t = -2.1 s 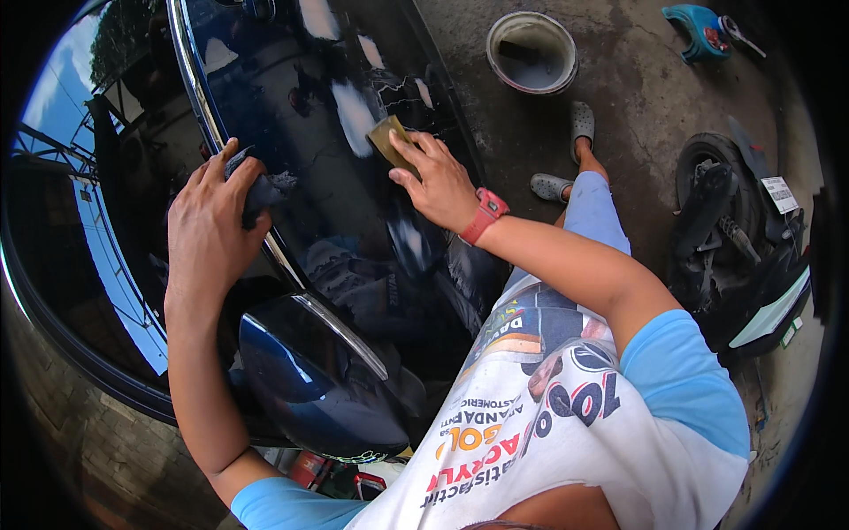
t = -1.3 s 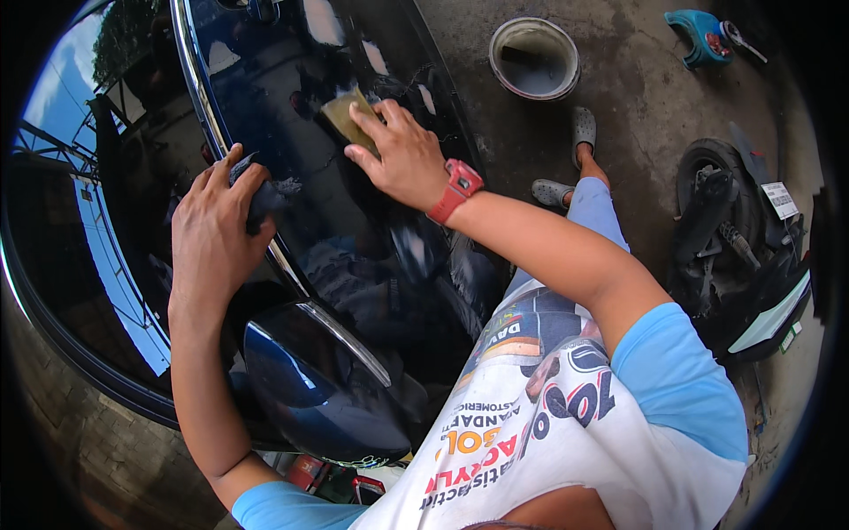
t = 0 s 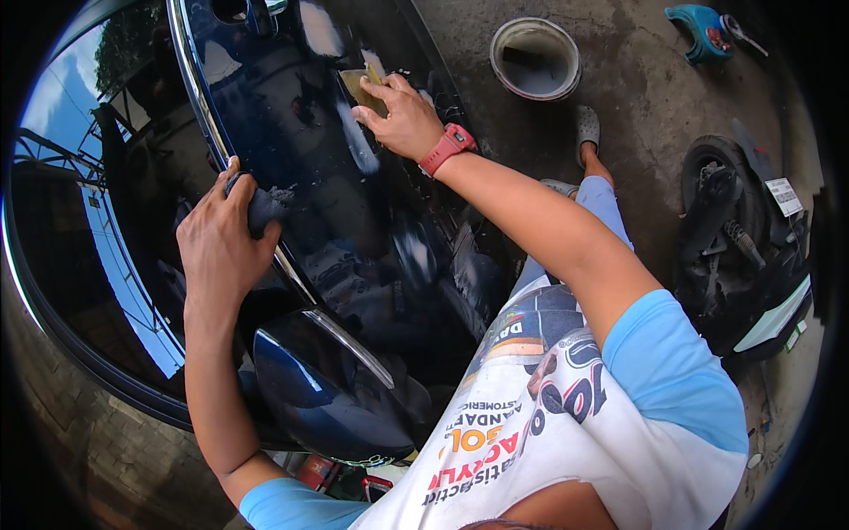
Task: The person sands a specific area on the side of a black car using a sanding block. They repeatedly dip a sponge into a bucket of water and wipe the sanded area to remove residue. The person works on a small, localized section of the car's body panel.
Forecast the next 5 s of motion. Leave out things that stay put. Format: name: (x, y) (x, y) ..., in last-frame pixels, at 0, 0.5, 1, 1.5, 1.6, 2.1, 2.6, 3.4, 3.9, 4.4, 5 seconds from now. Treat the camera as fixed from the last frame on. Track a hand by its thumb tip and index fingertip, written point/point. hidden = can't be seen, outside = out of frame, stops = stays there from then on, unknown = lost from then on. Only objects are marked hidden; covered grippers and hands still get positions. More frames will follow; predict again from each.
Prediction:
olive-yellow sanding block: (363, 90) (370, 131) (377, 172) (356, 111) (353, 92) (337, 138) (361, 138) (387, 150) (358, 89) (340, 117) (375, 127)
right hand: (356, 128)/(363, 94) (369, 153)/(373, 120) (377, 182)/(375, 143) (351, 149)/(358, 112) (345, 133)/(356, 99) (337, 159)/(342, 115) (360, 169)/(361, 132) (388, 176)/(387, 140) (353, 122)/(362, 89) (340, 145)/(346, 108) (377, 155)/(377, 120)

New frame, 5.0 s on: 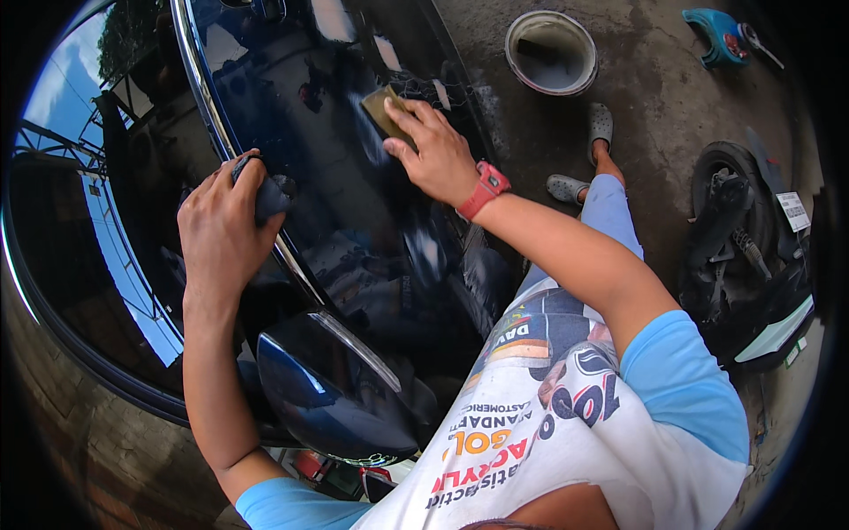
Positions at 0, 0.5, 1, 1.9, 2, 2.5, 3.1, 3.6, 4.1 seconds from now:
olive-yellow sanding block: (389, 115) (371, 72) (425, 108) (325, 33) (336, 90) (328, 63) (333, 59) (327, 15) (338, 35)
dark blue-gray sponge: (267, 192) (272, 193) (224, 126) (230, 81) (230, 85) (233, 87) (233, 82) stops
left hand: (261, 207)/(253, 178) (268, 215)/(269, 184) (234, 129)/(216, 115) (233, 89)/(220, 69) (233, 90)/(224, 70) (232, 82)/(222, 75) (235, 73)/(222, 69) stops
right hand: (390, 145)/(391, 108) (369, 108)/(373, 75) (430, 138)/(425, 98) (321, 60)/(325, 26) (340, 115)/(329, 71) (327, 78)/(326, 41) (331, 69)/(333, 45) (321, 40)/(330, 16) (338, 60)/(341, 34)

